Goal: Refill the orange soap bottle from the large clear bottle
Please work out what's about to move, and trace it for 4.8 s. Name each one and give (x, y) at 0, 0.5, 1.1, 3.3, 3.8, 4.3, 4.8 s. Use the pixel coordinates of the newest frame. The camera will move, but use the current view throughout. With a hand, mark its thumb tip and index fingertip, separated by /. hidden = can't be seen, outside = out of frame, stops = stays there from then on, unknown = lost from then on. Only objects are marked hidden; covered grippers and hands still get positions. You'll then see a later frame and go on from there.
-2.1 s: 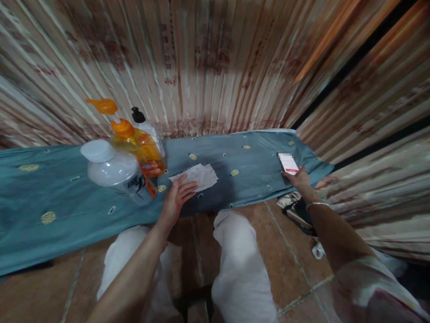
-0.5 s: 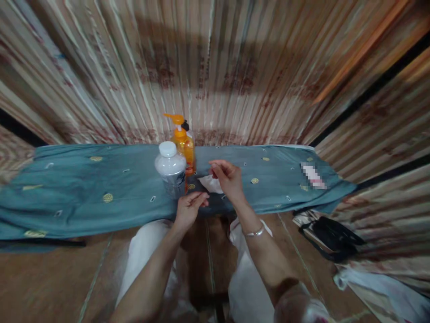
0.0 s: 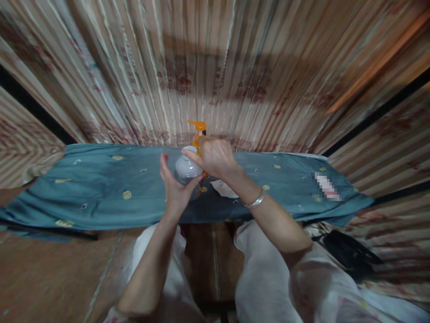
white bottle cap: (189, 152) hidden hidden (223, 148) (232, 164) (210, 192) (208, 197)
left hand: (202, 175)/(166, 151) (203, 175)/(179, 158) (204, 176)/(180, 159) (202, 178)/(180, 159) (201, 180)/(174, 160) stops
right hand: (179, 150)/(195, 149) (174, 152)/(184, 152) (177, 158)/(187, 151) (222, 153)/(223, 150) (231, 167)/(232, 166) (210, 197)/(209, 190) (209, 166)/(212, 154)

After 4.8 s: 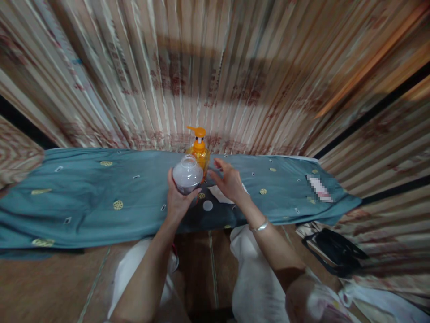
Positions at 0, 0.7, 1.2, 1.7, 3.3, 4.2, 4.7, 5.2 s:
orange soap bottle: (200, 159) (205, 158) (232, 194) (234, 201) (229, 199) (232, 201) stops
orange pump dispenser: (199, 139) (211, 133) (256, 154) (251, 160) (243, 158) (250, 161) stops
left hand: (199, 188)/(172, 168) (205, 197)/(170, 171) (238, 211)/(212, 176) (242, 215)/(233, 198) (237, 215)/(227, 194) stops
right hand: (208, 173)/(211, 160) (203, 146)/(207, 141) (239, 168)/(240, 162) (238, 174)/(236, 169) (237, 169)/(234, 164) (239, 171)/(240, 168) (241, 170)/(240, 169) (243, 170)/(239, 169)

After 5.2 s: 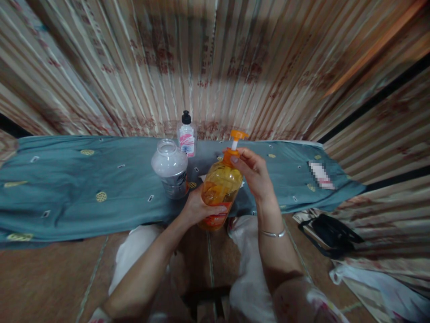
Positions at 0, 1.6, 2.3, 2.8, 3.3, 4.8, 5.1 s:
orange pump dispenser: (234, 145) hidden (237, 146) (237, 146) (279, 135) (227, 143) (212, 149)

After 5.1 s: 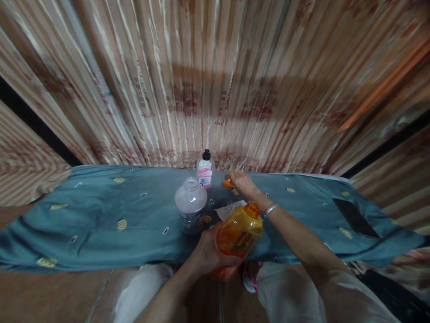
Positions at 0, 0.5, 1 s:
right hand: (233, 180)/(230, 178) (230, 186)/(228, 184) (240, 201)/(235, 190)

